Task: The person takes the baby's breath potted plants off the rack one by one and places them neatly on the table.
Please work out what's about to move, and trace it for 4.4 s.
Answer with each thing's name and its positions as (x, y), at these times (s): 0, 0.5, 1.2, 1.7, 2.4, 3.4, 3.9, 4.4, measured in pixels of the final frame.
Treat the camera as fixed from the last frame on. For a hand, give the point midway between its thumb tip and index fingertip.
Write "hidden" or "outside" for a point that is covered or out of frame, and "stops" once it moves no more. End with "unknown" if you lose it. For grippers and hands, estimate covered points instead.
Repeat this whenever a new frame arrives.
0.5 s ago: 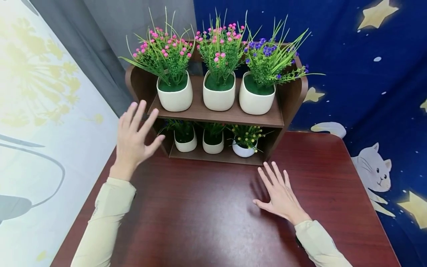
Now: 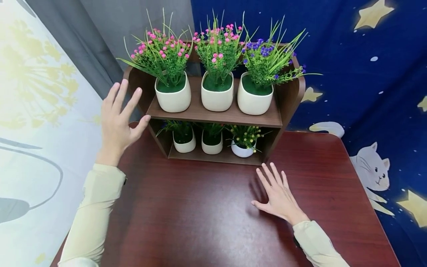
left hand: (139, 102) (130, 81) (131, 80) (133, 81) (131, 81) (131, 80) stops
right hand: (251, 186) (252, 186) (251, 185) (241, 179) (221, 168) (175, 108) (169, 92) (170, 88)

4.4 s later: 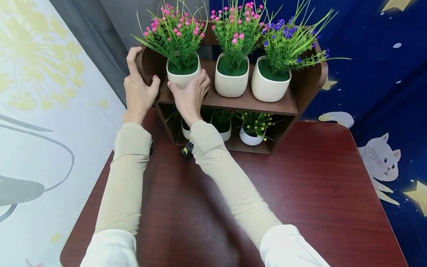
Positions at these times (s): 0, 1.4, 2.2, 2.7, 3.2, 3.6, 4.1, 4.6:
pink-flowered plant in white pot: (181, 59) (226, 127) (318, 158) (345, 159) (330, 141) (320, 131) (311, 127) (303, 130)
right hand: (182, 73) (226, 140) (303, 175) (328, 176) (318, 154) (309, 141) (299, 137) (292, 139)

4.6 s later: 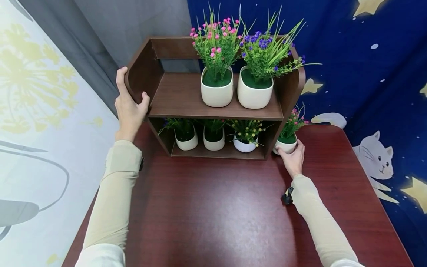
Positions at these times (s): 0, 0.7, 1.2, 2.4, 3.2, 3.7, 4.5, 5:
pink-flowered plant in white pot: (218, 71) (218, 71) (218, 71) (218, 71) (218, 71) (216, 70) (215, 71) (210, 83)
right hand: (284, 143) (283, 146) (290, 145) (266, 132) (211, 94) (213, 86) (213, 85) (212, 101)

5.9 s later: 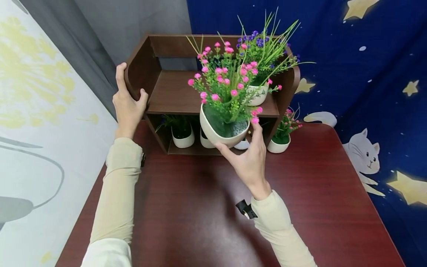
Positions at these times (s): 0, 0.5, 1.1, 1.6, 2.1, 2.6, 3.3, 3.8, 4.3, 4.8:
pink-flowered plant in white pot: (227, 106) (265, 137) (288, 149) (318, 152) (328, 150) (318, 143) (312, 133) (306, 129) stops
right hand: (229, 131) (262, 158) (285, 171) (313, 171) (324, 167) (316, 158) (310, 145) (303, 141) (303, 142) (303, 149)

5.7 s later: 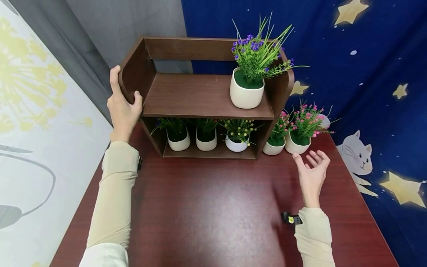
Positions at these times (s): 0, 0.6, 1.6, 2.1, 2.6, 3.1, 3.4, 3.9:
purple-flowered plant in white pot: (251, 74) (251, 74) (251, 74) (251, 73) (251, 74) (253, 76) (257, 78) (263, 84)
right hand: (303, 152) (279, 141) (250, 100) (247, 89) (246, 87) (249, 90) (252, 94) (254, 101)

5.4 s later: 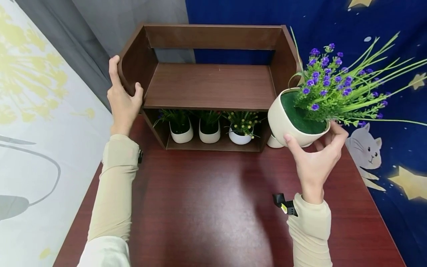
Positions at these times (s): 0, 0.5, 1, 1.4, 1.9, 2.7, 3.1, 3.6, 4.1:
purple-flowered plant in white pot: (312, 105) (312, 106) (328, 112) (337, 118) (341, 132) (335, 134) (331, 128) (328, 120) (323, 118)
left hand: (123, 69) (92, 66) stops
right hand: (303, 127) (304, 129) (318, 131) (329, 137) (336, 147) (331, 147) (327, 139) (325, 131) (320, 127)

